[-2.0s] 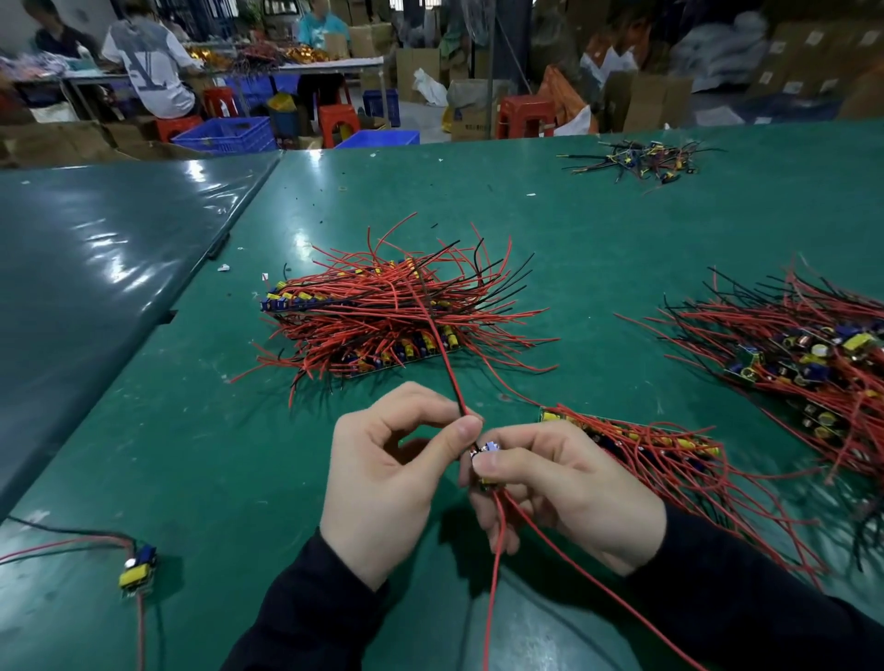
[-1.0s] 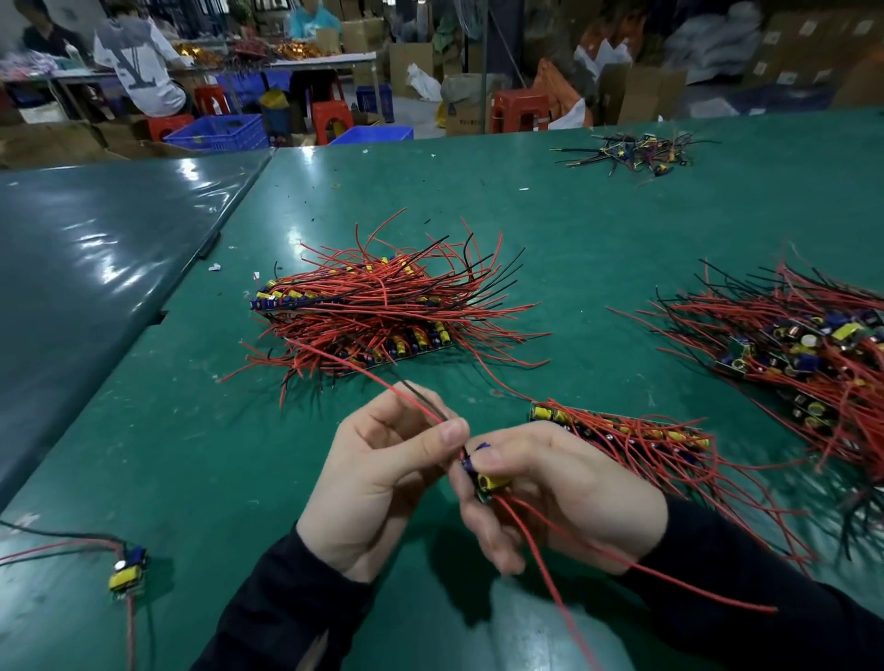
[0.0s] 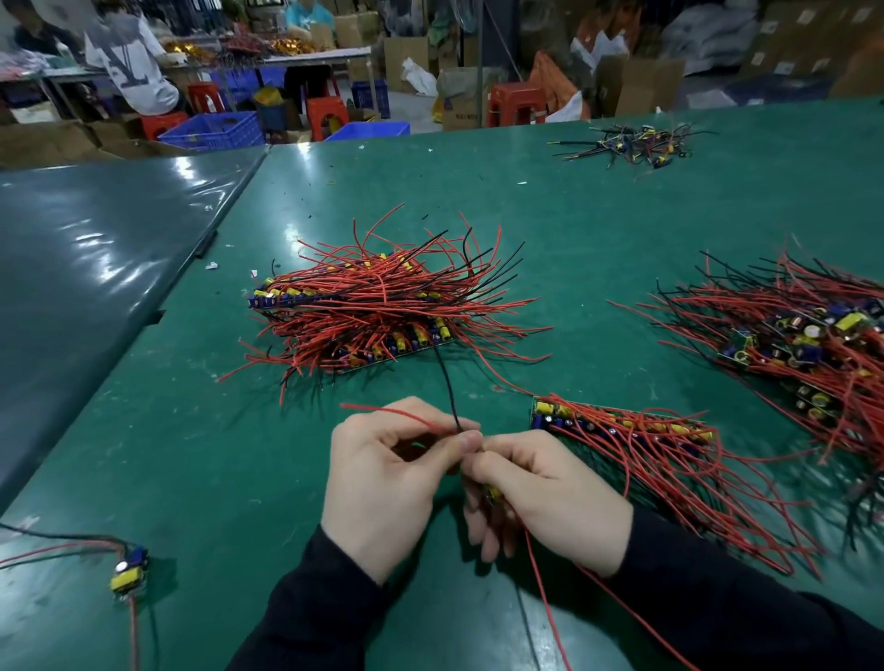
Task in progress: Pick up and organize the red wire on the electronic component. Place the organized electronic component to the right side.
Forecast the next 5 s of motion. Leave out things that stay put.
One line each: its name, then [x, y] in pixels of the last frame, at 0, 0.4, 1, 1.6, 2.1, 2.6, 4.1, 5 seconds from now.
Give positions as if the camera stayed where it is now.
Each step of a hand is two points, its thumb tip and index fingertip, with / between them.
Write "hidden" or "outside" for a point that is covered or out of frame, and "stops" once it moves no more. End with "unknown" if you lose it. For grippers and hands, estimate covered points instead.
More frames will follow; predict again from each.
small circuit board with red and black wires: [492, 491] [487, 500] [497, 491] [492, 507] [480, 522] [498, 510] hidden hidden
small circuit board with red and black wires: [543, 412] [543, 412] [543, 412] [543, 412] [543, 412] [543, 412] hidden [482, 447]
strip of joined wired circuit boards: [630, 432] [630, 432] [630, 432] [630, 432] [630, 432] [630, 432] hidden [554, 478]
left hand: [483, 439]/[476, 440] [460, 450]/[465, 445] [438, 409]/[452, 415] [404, 392]/[416, 383] [388, 383]/[392, 378] [337, 350]/[353, 353] unknown
right hand: [460, 460]/[472, 506] [453, 469]/[444, 514] [453, 457]/[460, 495] [450, 469]/[466, 510] [445, 486]/[461, 528] [457, 479]/[467, 514] unknown

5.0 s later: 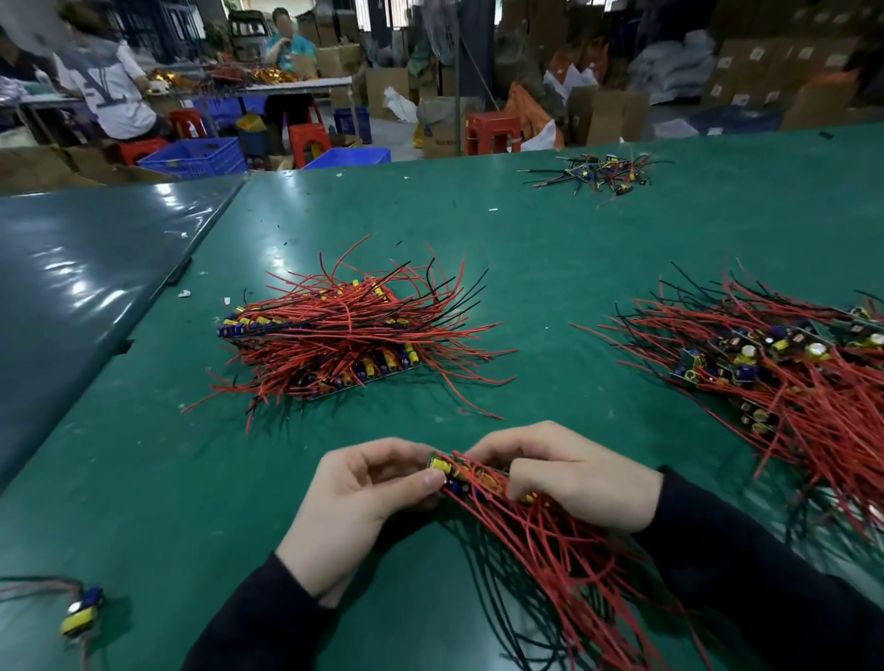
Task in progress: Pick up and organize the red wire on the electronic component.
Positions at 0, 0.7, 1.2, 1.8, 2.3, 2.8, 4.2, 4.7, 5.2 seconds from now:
small circuit board with red and black wires: [442, 470] [453, 497] [461, 522] [438, 482] [261, 393] [242, 382] [453, 513] [467, 519] [471, 520]
small circuit board with red and black wires: hidden hidden hidden [508, 480] [428, 446] [370, 438] [445, 450] stops
strip of joined wired circuit boards: [511, 498] [525, 523] [536, 552] [560, 501] [490, 464] [437, 449] [502, 436] stops
left hand: [445, 489]/[447, 471] [458, 498]/[453, 501] [460, 528]/[463, 529] [439, 492]/[442, 497] [264, 391]/[266, 381] [249, 378]/[263, 375] [491, 523]/[496, 500] [459, 493]/[462, 470] [471, 514]/[459, 474]
right hand: [502, 486]/[456, 483] [464, 508]/[472, 519] [476, 538]/[489, 545] [488, 516]/[506, 498] [568, 367]/[558, 371] [516, 479]/[479, 465] [452, 521]/[460, 546] [451, 498]/[459, 542] [459, 495]/[454, 540]

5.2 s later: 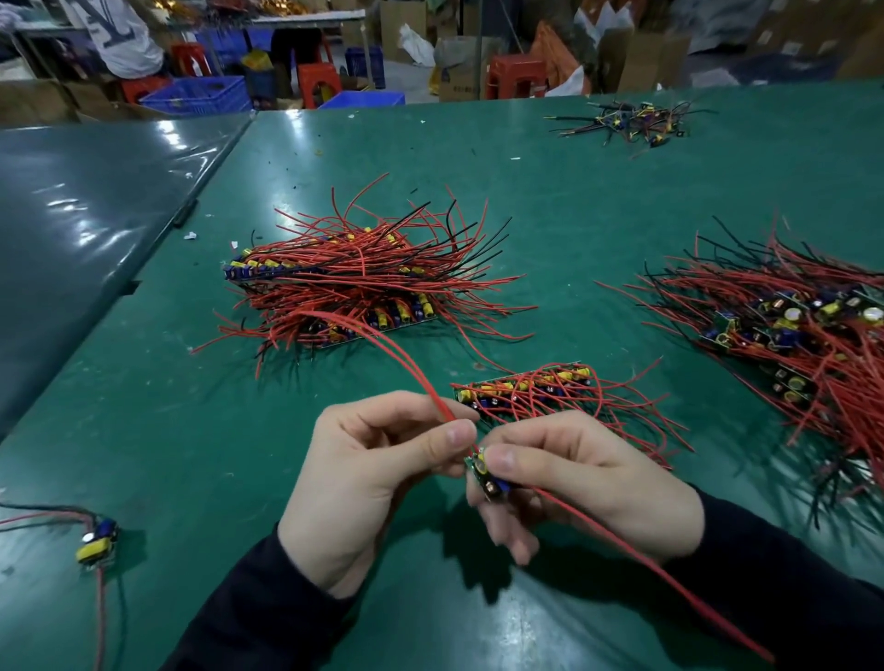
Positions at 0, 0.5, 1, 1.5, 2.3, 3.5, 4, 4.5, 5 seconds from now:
small circuit board with red and black wires: [489, 475] [489, 481] [495, 499] [489, 504] [480, 527] [507, 401] [472, 431] [485, 446] [478, 480]
left hand: [496, 467]/[480, 427] [476, 450]/[480, 417] [481, 449]/[476, 430] [424, 409]/[431, 403] [391, 395]/[408, 382] [503, 469]/[484, 368] [451, 417]/[462, 392] [480, 441]/[472, 439] [480, 471]/[481, 431]
right hand: [480, 448]/[474, 493] [471, 464]/[485, 505] [476, 491]/[496, 527] [472, 501]/[493, 533] [460, 530]/[494, 563] [500, 437]/[514, 417] [497, 426]/[474, 430] [469, 462]/[477, 451] [468, 473]/[462, 484]

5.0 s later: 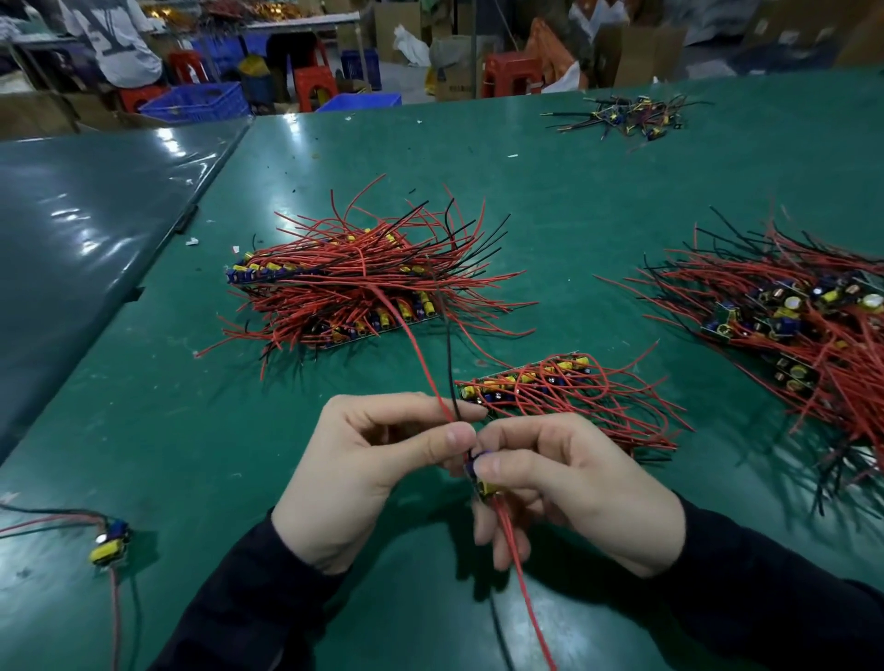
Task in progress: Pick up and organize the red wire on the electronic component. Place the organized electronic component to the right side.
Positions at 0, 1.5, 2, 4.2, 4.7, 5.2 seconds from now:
small circuit board with red and black wires: [483, 473] [522, 567] [512, 541] [448, 437] hidden hidden
left hand: [485, 463]/[485, 425] [443, 433]/[453, 441] [434, 429]/[457, 419] [275, 338]/[273, 317] [474, 427]/[442, 366] [482, 381]/[470, 373]
right hand: [473, 467]/[468, 478] [465, 527]/[474, 573] [466, 509]/[474, 549] [535, 500]/[513, 504] unknown

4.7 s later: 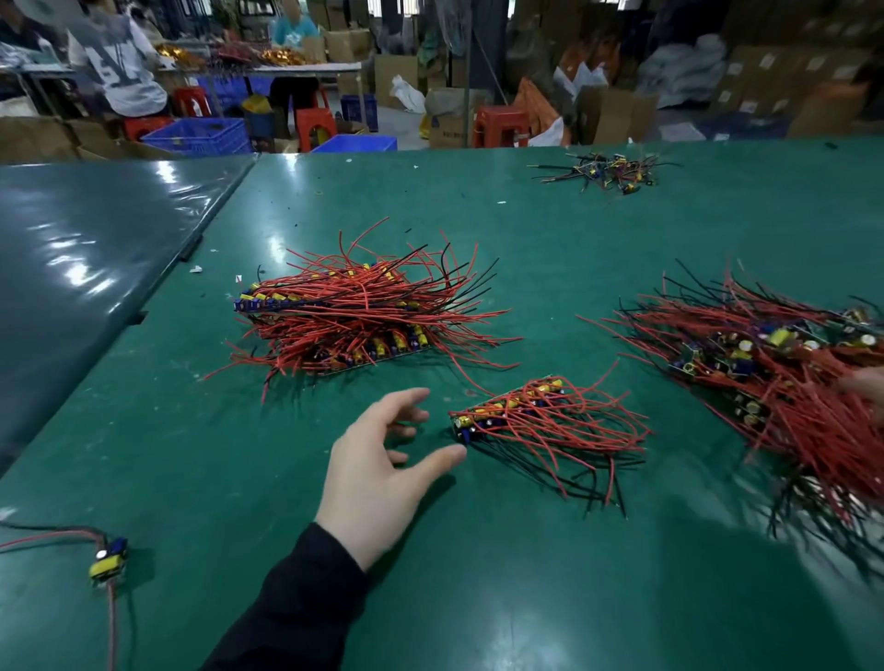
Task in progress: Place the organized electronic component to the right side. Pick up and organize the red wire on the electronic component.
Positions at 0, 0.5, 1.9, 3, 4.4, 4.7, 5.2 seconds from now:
small circuit board with red and black wires: [463, 425] [468, 417] [446, 442] [447, 437] [459, 467] [457, 470] [485, 468]
strip of joined wired circuit boards: [511, 407] [518, 404] [509, 474] [567, 427] stops
left hand: [463, 452]/[435, 394] [471, 409]/[460, 402] [454, 435]/[458, 440] [449, 447]/[454, 424] [453, 472]/[435, 448] [466, 453]/[441, 441] [459, 415]/[453, 442]

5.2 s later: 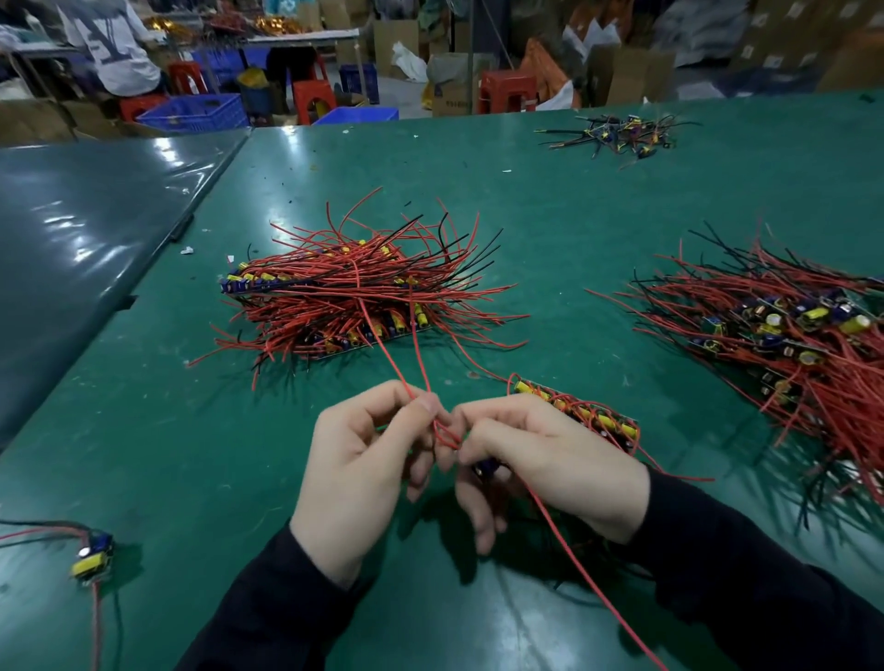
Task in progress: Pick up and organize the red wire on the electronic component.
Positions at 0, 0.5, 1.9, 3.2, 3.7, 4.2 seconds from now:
small circuit board with red and black wires: [485, 463] [488, 456] [474, 471] [448, 495] [446, 520] [484, 381]
left hand: [456, 403]/[450, 432] [455, 435]/[448, 407] [416, 400]/[433, 409] [309, 345]/[294, 405] [322, 343]/[352, 394] [395, 411]/[436, 420]
right hand: [450, 450]/[436, 476] [450, 419]/[456, 458] [442, 444]/[455, 486] [413, 488]/[419, 521] [408, 506]/[418, 540] [489, 358]/[486, 375]

